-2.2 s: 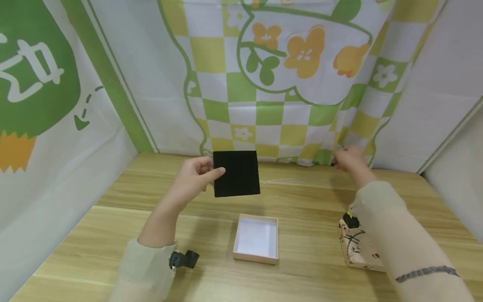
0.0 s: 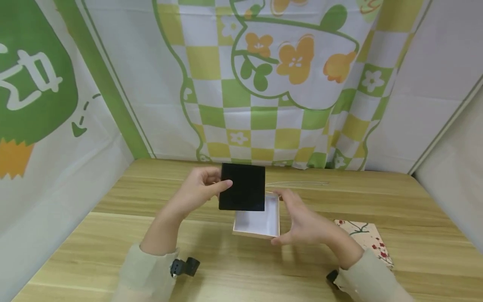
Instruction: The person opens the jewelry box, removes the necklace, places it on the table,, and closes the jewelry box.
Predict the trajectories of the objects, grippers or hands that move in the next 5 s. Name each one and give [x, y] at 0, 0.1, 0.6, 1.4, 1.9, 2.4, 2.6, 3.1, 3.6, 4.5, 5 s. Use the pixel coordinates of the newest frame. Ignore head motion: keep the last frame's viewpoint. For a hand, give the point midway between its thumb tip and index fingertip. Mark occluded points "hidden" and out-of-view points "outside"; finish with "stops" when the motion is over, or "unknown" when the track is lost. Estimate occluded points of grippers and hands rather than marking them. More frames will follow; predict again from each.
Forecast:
black square foam insert: [242, 187] [246, 190] [251, 195] [253, 201] [252, 203] [254, 199] [256, 194] [255, 195] [255, 197] [254, 199] [263, 195]
peach jewelry box base: [257, 216] [255, 216] [256, 204] [254, 202] [253, 204] [254, 200] [257, 196] [255, 196] [255, 198] [254, 200] [263, 195]
left hand: [219, 186] [221, 187] [225, 191] [237, 199] [230, 203] [237, 193] [237, 182] [233, 184] [233, 172] [236, 178] [240, 192]
right hand: [264, 213] [263, 211] [263, 201] [261, 202] [261, 202] [262, 200] [263, 198] [264, 197] [265, 199] [265, 200] [273, 196]

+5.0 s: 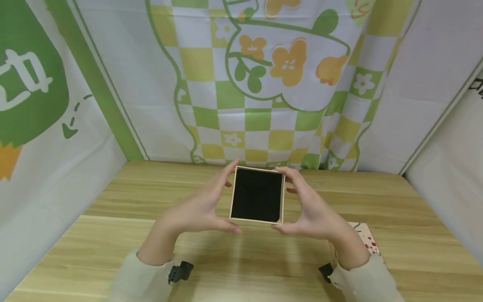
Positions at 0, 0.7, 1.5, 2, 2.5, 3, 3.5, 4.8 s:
floral jewelry box lid: [355, 243] [355, 243] [355, 243] [355, 243] [355, 243] [354, 242] [342, 237] [280, 192]
right hand: [267, 196] [268, 198] [276, 194] [314, 207] [334, 235] [335, 240] [327, 233] [272, 194]

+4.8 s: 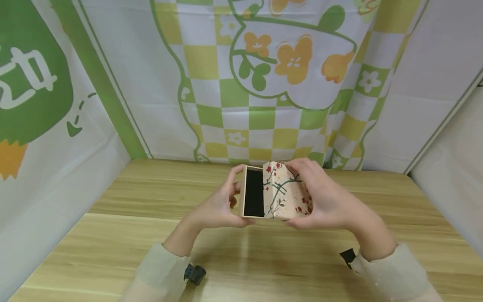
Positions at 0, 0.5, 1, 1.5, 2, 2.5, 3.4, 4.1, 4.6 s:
floral jewelry box lid: [288, 191] [274, 194] [271, 194] [271, 194] [271, 194] [269, 197] [267, 193] [275, 197] [267, 193]
left hand: [246, 193] [249, 195] [250, 197] [250, 196] [251, 196] [252, 198] [246, 183] [247, 191] [241, 183]
right hand: [277, 193] [265, 195] [264, 195] [263, 195] [263, 195] [261, 198] [280, 180] [284, 184] [278, 184]

